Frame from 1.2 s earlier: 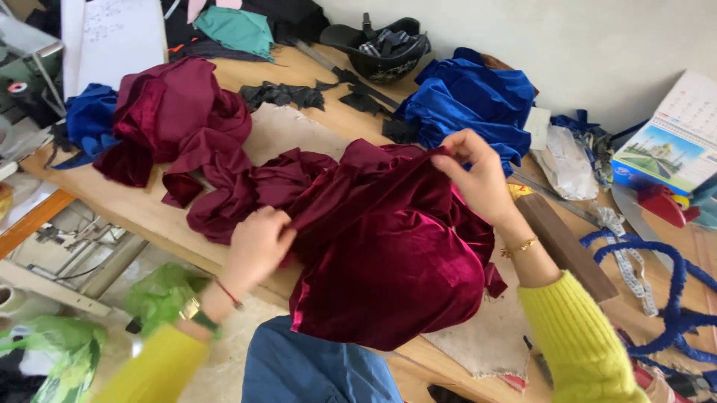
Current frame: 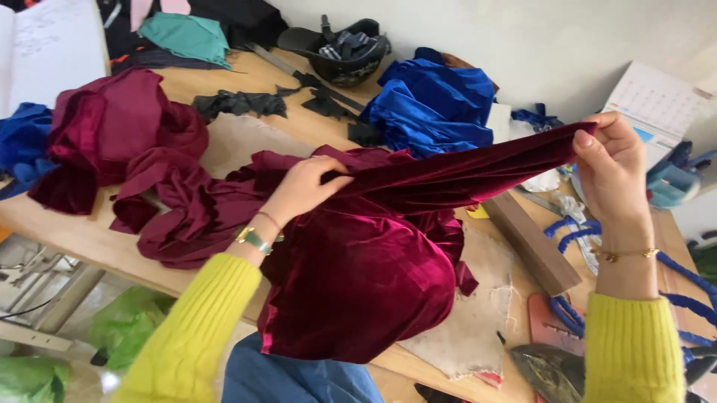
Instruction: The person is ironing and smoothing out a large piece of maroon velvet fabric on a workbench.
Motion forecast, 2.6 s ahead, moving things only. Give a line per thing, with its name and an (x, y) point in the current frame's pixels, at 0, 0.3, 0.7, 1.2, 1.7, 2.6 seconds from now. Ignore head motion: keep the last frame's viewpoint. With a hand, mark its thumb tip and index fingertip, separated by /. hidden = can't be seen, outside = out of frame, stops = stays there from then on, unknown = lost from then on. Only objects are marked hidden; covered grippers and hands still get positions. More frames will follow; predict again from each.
maroon velvet fabric: (358, 241) (364, 234) (372, 215) (371, 241) (359, 241) (352, 243)
left hand: (348, 177)/(346, 175) (318, 153)/(314, 166) (318, 68)/(298, 91) (265, 197)/(265, 199) (236, 244)/(254, 240) (317, 235)/(312, 219)
right hand: (577, 135)/(583, 129) (550, 151)/(552, 148) (562, 107)/(567, 103) (513, 234)/(511, 226) (479, 289)/(479, 289) (427, 268)/(412, 252)

